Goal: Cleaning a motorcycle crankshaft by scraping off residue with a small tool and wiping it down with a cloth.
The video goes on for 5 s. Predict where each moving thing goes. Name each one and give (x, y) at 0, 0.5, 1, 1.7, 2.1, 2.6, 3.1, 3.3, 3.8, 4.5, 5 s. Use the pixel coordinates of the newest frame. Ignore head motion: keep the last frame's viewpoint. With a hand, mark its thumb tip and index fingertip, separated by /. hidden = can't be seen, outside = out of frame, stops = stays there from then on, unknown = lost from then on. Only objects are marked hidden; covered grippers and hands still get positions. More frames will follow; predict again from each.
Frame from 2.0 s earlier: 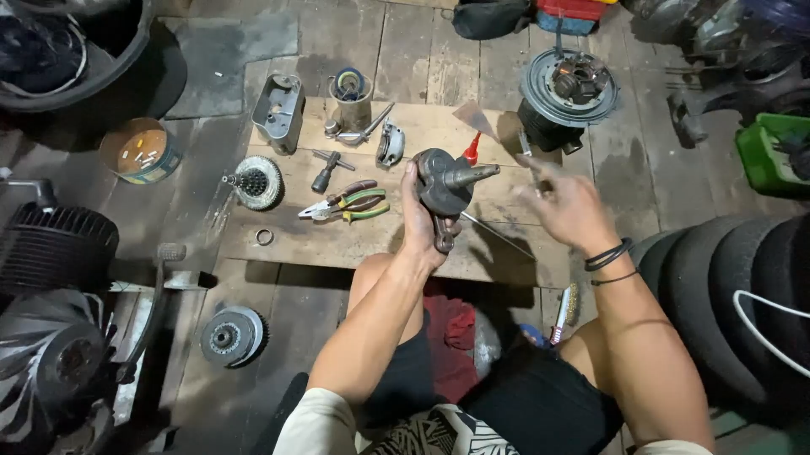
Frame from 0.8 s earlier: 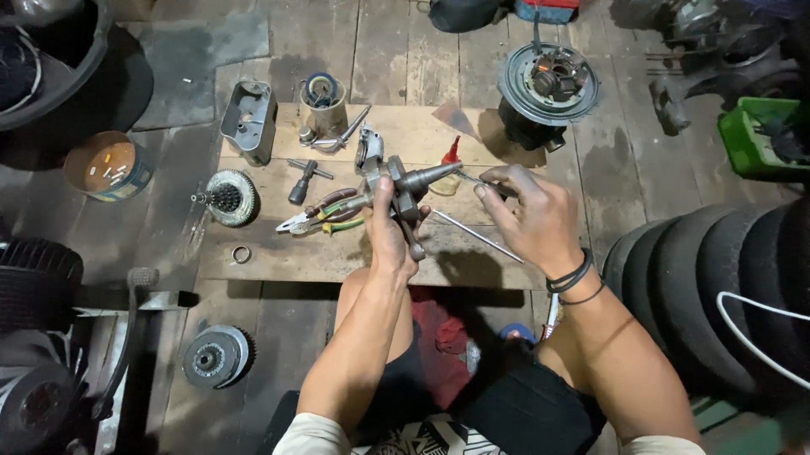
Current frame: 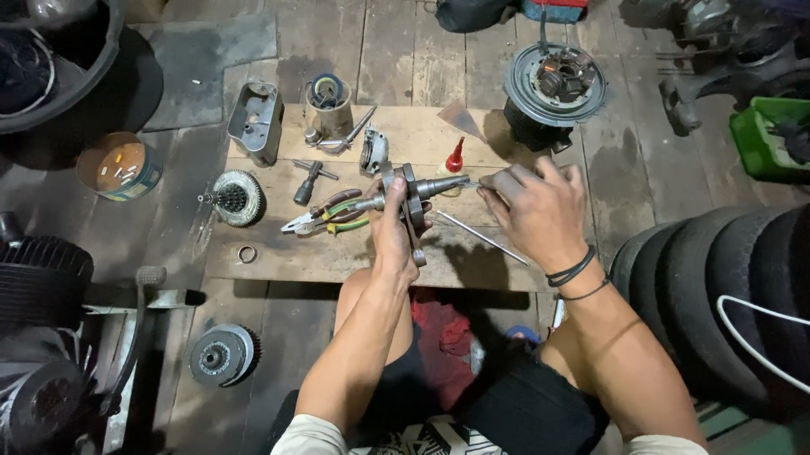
left hand: (397, 178)/(384, 181) (402, 182)/(387, 186) (407, 183)/(393, 188) (409, 187)/(398, 196) (409, 185)/(402, 201) stops

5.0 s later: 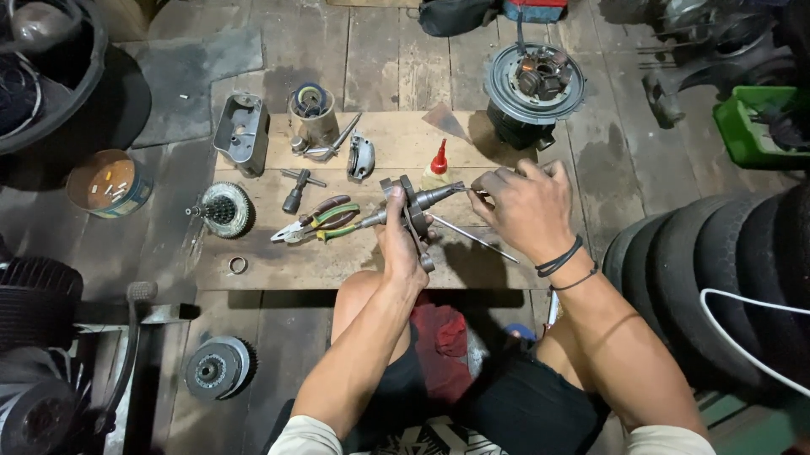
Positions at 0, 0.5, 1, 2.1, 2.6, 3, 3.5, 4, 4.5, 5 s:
small metal scraping tool: (472, 190) (464, 190) (468, 190) (485, 179) (478, 179) (469, 190) (472, 191) (467, 203) (468, 207) (477, 197)
left hand: (398, 192)/(394, 211) (399, 193)/(393, 210) (393, 191)/(393, 209) (397, 186)/(411, 204) (394, 186)/(409, 202) (392, 186)/(408, 202) (386, 189)/(406, 203) (389, 188)/(408, 203) (384, 188)/(404, 206) (380, 189)/(400, 203)
right hand: (474, 196)/(484, 190) (475, 195)/(485, 192) (468, 195)/(479, 191) (496, 189)/(504, 180) (490, 188)/(495, 177) (488, 198)/(483, 188) (483, 202)/(481, 193) (477, 203)/(477, 197) (478, 212)/(477, 204) (490, 202)/(486, 192)

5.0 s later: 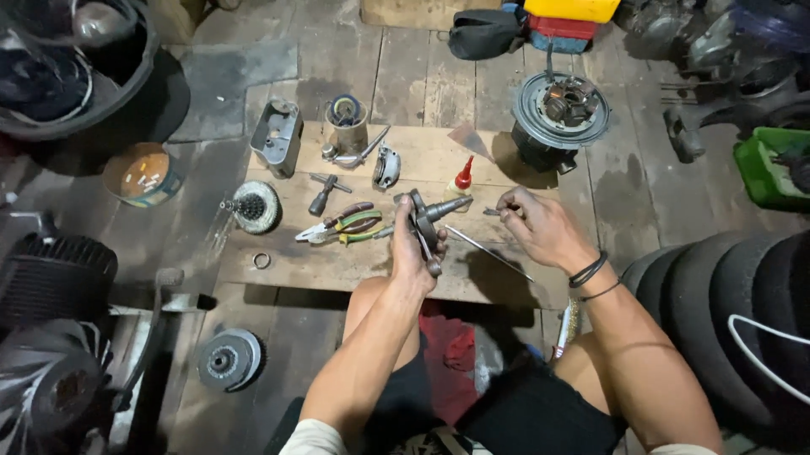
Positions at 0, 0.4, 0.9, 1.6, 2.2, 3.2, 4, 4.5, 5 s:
metal crankshaft with connecting rod: (420, 219) (421, 217) (429, 216) (433, 220) (432, 219) (424, 212) (410, 214) (394, 213) (414, 218)
small metal scraping tool: (496, 212) (501, 216) (499, 218) (497, 217) (491, 215) (491, 219) (491, 190) (481, 207) (494, 219)
left hand: (403, 199)/(419, 214) (406, 197)/(422, 214) (415, 195)/(430, 216) (418, 196)/(433, 214) (418, 198)/(429, 213) (411, 198)/(414, 216) (392, 195)/(405, 212) (372, 192)/(393, 204) (396, 197)/(414, 210)
right hand: (509, 218)/(505, 208) (510, 224)/(506, 212) (513, 223)/(505, 219) (509, 224)/(507, 217) (505, 220)/(500, 213) (504, 224)/(508, 224) (496, 201)/(499, 194) (496, 215)/(501, 214) (510, 224)/(508, 218)

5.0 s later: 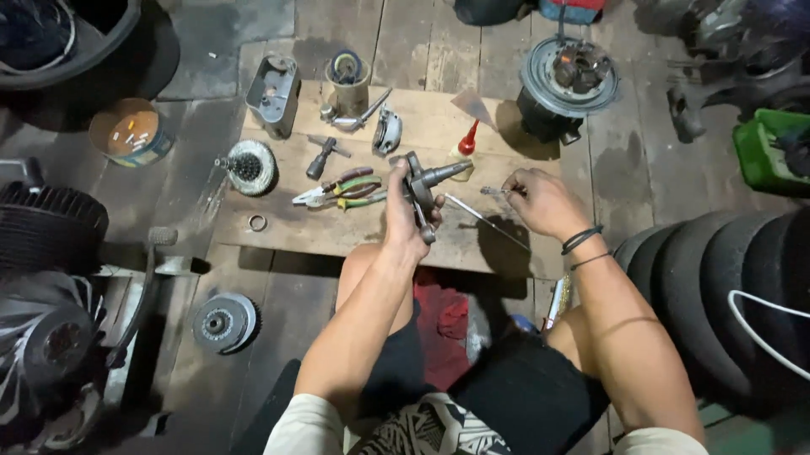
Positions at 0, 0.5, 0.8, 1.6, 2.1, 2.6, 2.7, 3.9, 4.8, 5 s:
metal crankshaft with connecting rod: (416, 185) (421, 186) (422, 187) (420, 186) (424, 184) (437, 186) (435, 186) (433, 182) (443, 188) (437, 185)
small metal scraping tool: (496, 191) (522, 167) (529, 165) (483, 171) (489, 188) (494, 184) (489, 197) (526, 171) (470, 207) (481, 197)
left hand: (400, 161)/(416, 177) (402, 164)/(422, 182) (406, 165)/(426, 183) (402, 167)/(417, 181) (405, 157)/(422, 172) (418, 166)/(432, 176) (415, 165)/(428, 174) (415, 163)/(433, 171) (410, 169)/(440, 178) (400, 169)/(426, 171)
right hand: (512, 196)/(510, 191) (536, 185)/(534, 177) (539, 185)/(540, 178) (489, 186)/(488, 177) (503, 203)/(500, 196) (500, 199)/(500, 192) (504, 207)/(504, 204) (539, 185)/(542, 187) (475, 219)/(492, 232) (497, 203)/(507, 214)

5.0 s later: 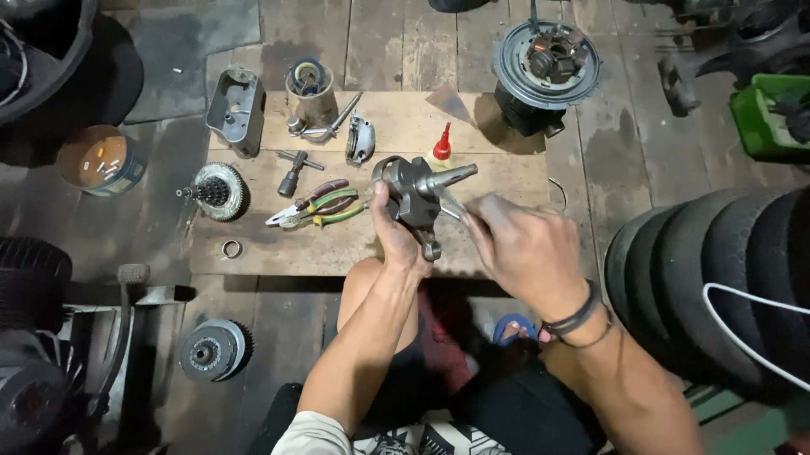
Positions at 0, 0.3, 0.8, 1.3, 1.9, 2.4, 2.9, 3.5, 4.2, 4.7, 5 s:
metal crankshaft with connecting rod: (410, 191) (397, 193) (405, 191) (410, 195) (421, 197) (415, 194) (422, 195) (422, 198) (413, 198) (395, 194) (360, 192)
small metal scraping tool: (454, 205) (469, 197) (442, 217) hidden hidden (482, 152) hidden hidden hidden (470, 152) (444, 137)
left hand: (367, 178)/(397, 175) (348, 177)/(384, 167) (357, 182)/(398, 171) (360, 183)/(425, 162) (368, 174)/(411, 176) (367, 173)/(405, 174) (375, 174)/(412, 176) (377, 177)/(412, 182) (361, 172)/(408, 168) (348, 172)/(395, 170) (307, 179)/(361, 176)
right hand: (471, 211)/(484, 220) (483, 203)/(498, 210) (455, 221)/(469, 229) (496, 187)/(506, 197) (493, 203)/(521, 210) (502, 161)/(520, 171) (494, 176)/(512, 184) (488, 177)/(506, 185) (500, 174)/(520, 183) (489, 160)/(491, 153) (466, 148)/(463, 142)

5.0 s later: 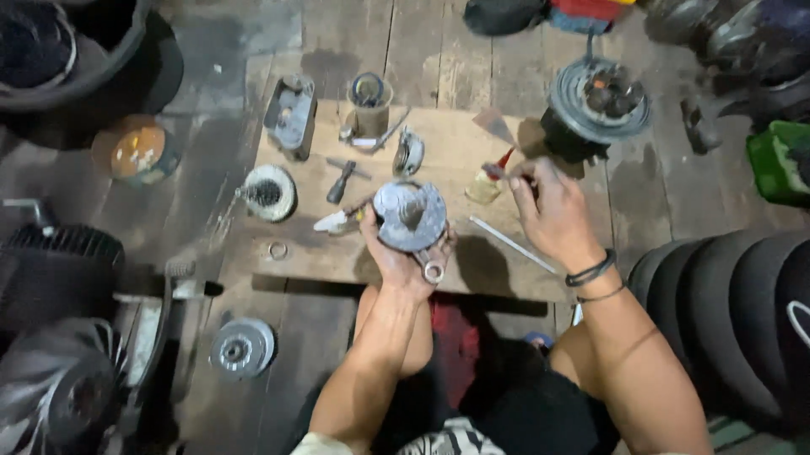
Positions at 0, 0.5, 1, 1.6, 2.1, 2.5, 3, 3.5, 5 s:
metal crankshaft with connecting rod: (410, 216) (394, 210) (428, 215) (453, 210) (465, 213) (426, 201) (408, 208) stops
small metal scraping tool: (497, 172) (470, 176) (475, 172) (520, 170) (538, 192) (519, 181) (493, 180) (504, 190) (496, 204)
left hand: (361, 199)/(412, 200) (345, 197)/(388, 192) (388, 196)/(422, 195) (416, 187)/(437, 184) (429, 192)/(449, 193) (387, 180)/(424, 189) (374, 180)/(399, 193) (377, 176)/(402, 185) (388, 181)/(403, 193)
right hand: (518, 185)/(515, 179) (477, 194)/(476, 182) (477, 189)/(475, 177) (530, 188)/(526, 180) (549, 204)/(548, 194) (531, 193)/(529, 183) (501, 186)/(501, 180) (510, 192)/(511, 190) (508, 215)/(516, 209)

